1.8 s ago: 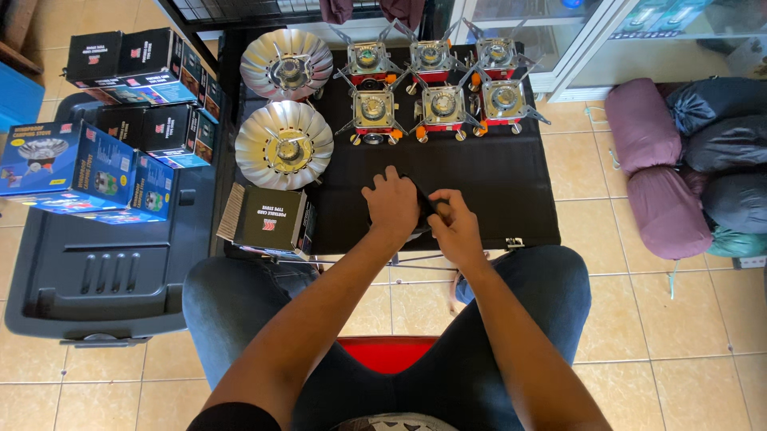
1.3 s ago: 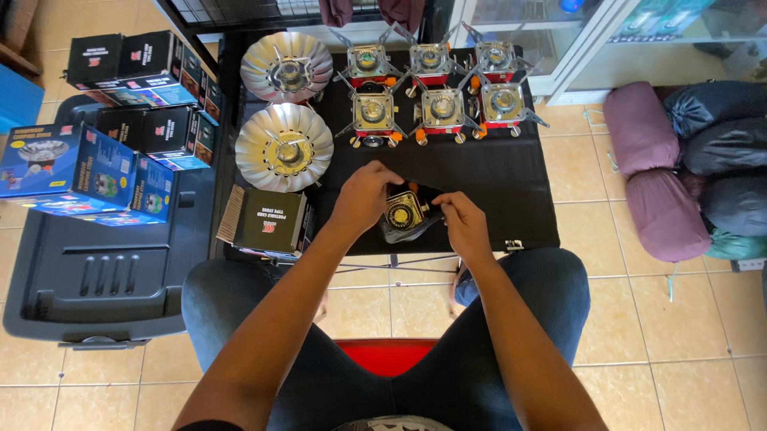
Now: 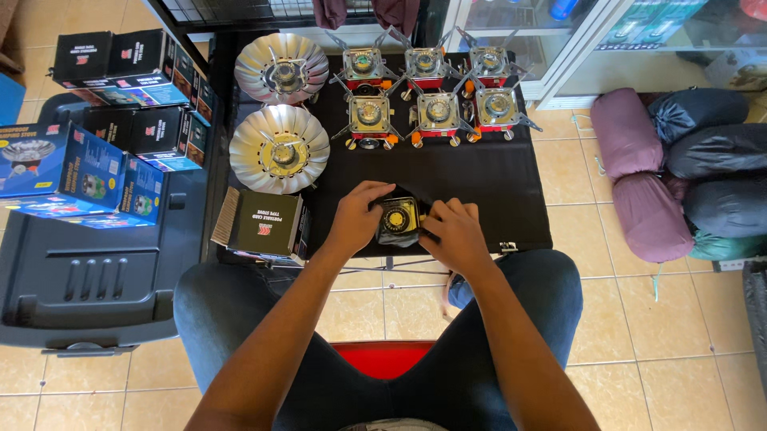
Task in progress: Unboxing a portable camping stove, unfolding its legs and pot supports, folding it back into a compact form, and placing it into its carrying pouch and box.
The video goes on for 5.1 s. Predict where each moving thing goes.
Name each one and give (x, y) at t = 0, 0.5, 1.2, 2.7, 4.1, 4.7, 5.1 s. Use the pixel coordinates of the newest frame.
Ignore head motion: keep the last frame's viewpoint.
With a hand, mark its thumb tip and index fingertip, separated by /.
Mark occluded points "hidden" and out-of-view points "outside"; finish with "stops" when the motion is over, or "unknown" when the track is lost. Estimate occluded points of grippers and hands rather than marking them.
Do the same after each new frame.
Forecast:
left hand: (375, 206)/(394, 185) (376, 208)/(390, 185) (391, 193)/(397, 180) (403, 190)/(414, 189) (383, 196)/(390, 187) (378, 204)/(381, 196) (378, 206)/(384, 201)
right hand: (422, 233)/(427, 230) (443, 207)/(442, 205) (386, 237)/(415, 204) (410, 227)/(408, 207) (430, 204)/(425, 198) (414, 213)/(420, 217) (414, 216)/(416, 214)

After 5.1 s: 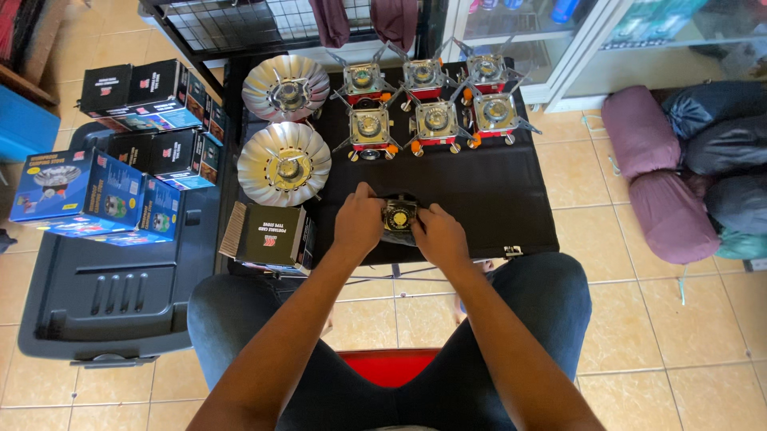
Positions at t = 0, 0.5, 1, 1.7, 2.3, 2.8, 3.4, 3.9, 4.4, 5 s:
left hand: (377, 213)/(382, 208) (410, 216)/(409, 200) (394, 199)/(395, 201) (424, 233)/(419, 193) (407, 210)/(408, 206) (407, 233)/(403, 183) (395, 221)/(398, 213) (403, 221)/(406, 205) (408, 218)/(410, 208) (406, 215)/(407, 210)
right hand: (413, 222)/(416, 220) (431, 208)/(422, 202) (438, 201)/(430, 193) (479, 194)/(479, 182) (485, 193)/(477, 185) (417, 222)/(416, 208) (408, 218)/(410, 210) (410, 214)/(407, 213) (442, 199)/(442, 219) (464, 184)/(464, 201)

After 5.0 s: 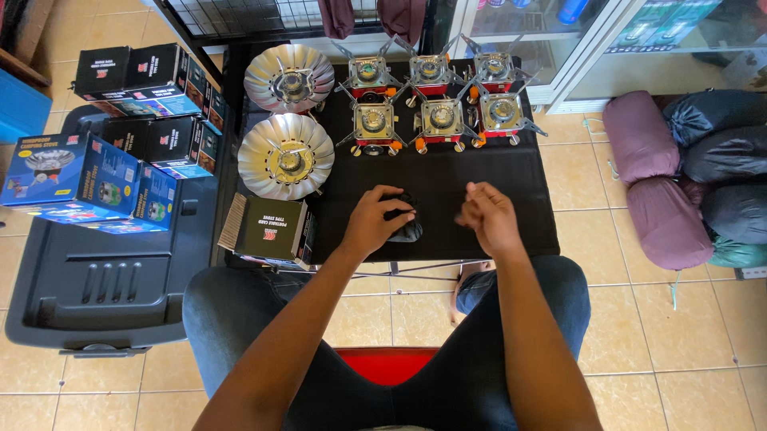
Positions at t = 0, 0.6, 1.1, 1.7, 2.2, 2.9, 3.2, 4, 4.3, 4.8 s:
left hand: (410, 214)/(411, 208) (407, 216)/(405, 210) (422, 241)/(418, 179) (396, 214)/(402, 205) (411, 223)/(411, 211) (403, 209)/(404, 200) (402, 211)/(402, 202) (389, 219)/(387, 191) (389, 221)/(392, 199) (398, 216)/(404, 204)
right hand: (471, 185)/(470, 202) (499, 178)/(495, 187) (432, 226)/(417, 218) (430, 210)/(427, 202) (417, 219)/(414, 215) (419, 218)/(418, 198) (421, 210)/(416, 206) (406, 218)/(409, 201) (404, 213)/(405, 210) (421, 214)/(420, 203)

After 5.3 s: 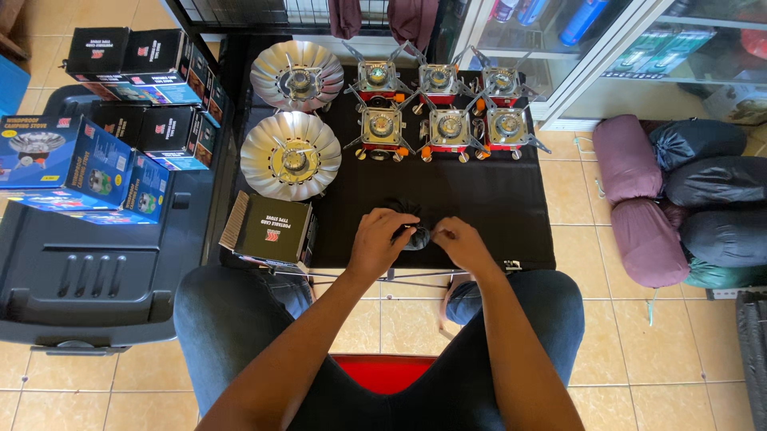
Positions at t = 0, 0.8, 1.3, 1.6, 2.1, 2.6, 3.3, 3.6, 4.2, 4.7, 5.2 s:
left hand: (411, 227)/(417, 218) (409, 239)/(401, 199) (395, 215)/(401, 211) (392, 220)/(388, 203) (393, 220)/(396, 214) (400, 228)/(403, 222) (405, 223)/(405, 212) (362, 195)/(366, 192) (347, 187)/(353, 186) (414, 232)/(415, 229) (405, 225)/(404, 224)
right hand: (433, 235)/(434, 233) (413, 223)/(409, 221) (421, 231)/(419, 213) (419, 233)/(419, 228) (423, 210)/(417, 204) (421, 209)/(417, 194) (398, 255)/(411, 203) (409, 217)/(407, 219) (415, 210)/(411, 216) (420, 198)/(420, 190) (419, 206)/(412, 195)

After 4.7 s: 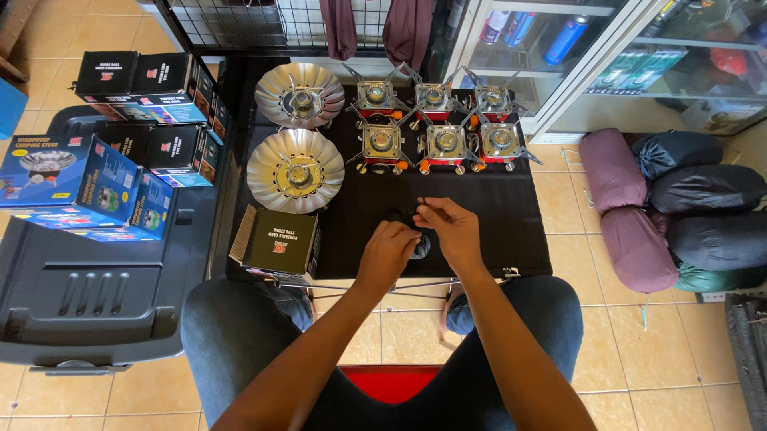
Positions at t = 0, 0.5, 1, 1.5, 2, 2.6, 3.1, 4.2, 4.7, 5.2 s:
black drawstring pouch: (409, 237) (413, 238) (400, 234) (402, 237) (403, 236) (397, 232) (394, 235) (437, 230) (440, 232) (458, 221)
black cardboard stove box: (282, 243) (282, 243) (282, 243) (282, 243) (282, 243) (282, 243) (284, 266) (393, 219) stops
left hand: (417, 241)/(418, 238) (408, 234)/(408, 233) (393, 234)/(394, 212) (398, 238)/(399, 231) (397, 237)/(396, 229) (390, 234)/(394, 231) (296, 282)/(297, 209) (425, 204)/(444, 192) (414, 222)/(392, 173) (341, 203)/(335, 168)
right hand: (422, 208)/(423, 201) (422, 216)/(416, 206) (413, 237)/(408, 233) (413, 242)/(414, 239) (413, 234)/(419, 236) (388, 258)/(397, 204) (399, 261)/(392, 213) (432, 252)/(446, 209) (430, 252)/(448, 209) (448, 234)/(483, 201)

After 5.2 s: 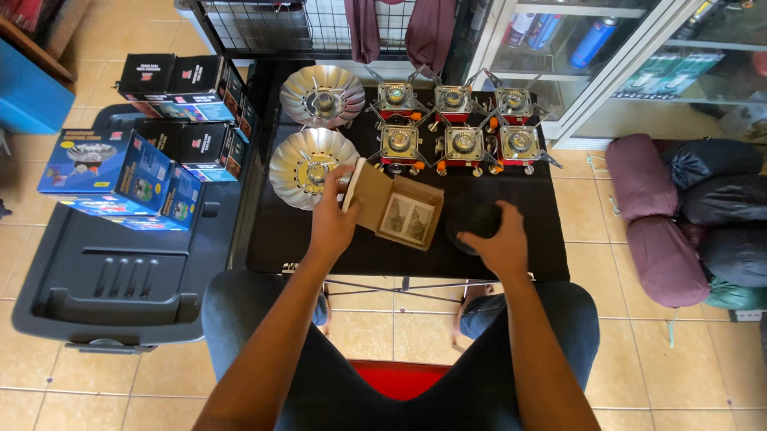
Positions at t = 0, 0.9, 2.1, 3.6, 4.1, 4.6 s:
black drawstring pouch: (472, 221) (415, 213) (410, 223) (415, 222) (422, 215) (422, 215)
left hand: (356, 199)/(351, 165) (356, 195)/(363, 166) (380, 217)/(377, 201) (374, 215)/(376, 213) (378, 220)/(354, 186) (421, 253)/(423, 230)
right hand: (461, 234)/(498, 202) (410, 241)/(427, 193) (410, 240)/(405, 214) (433, 239)/(422, 220) (429, 241)/(428, 234) (433, 247)/(432, 243)

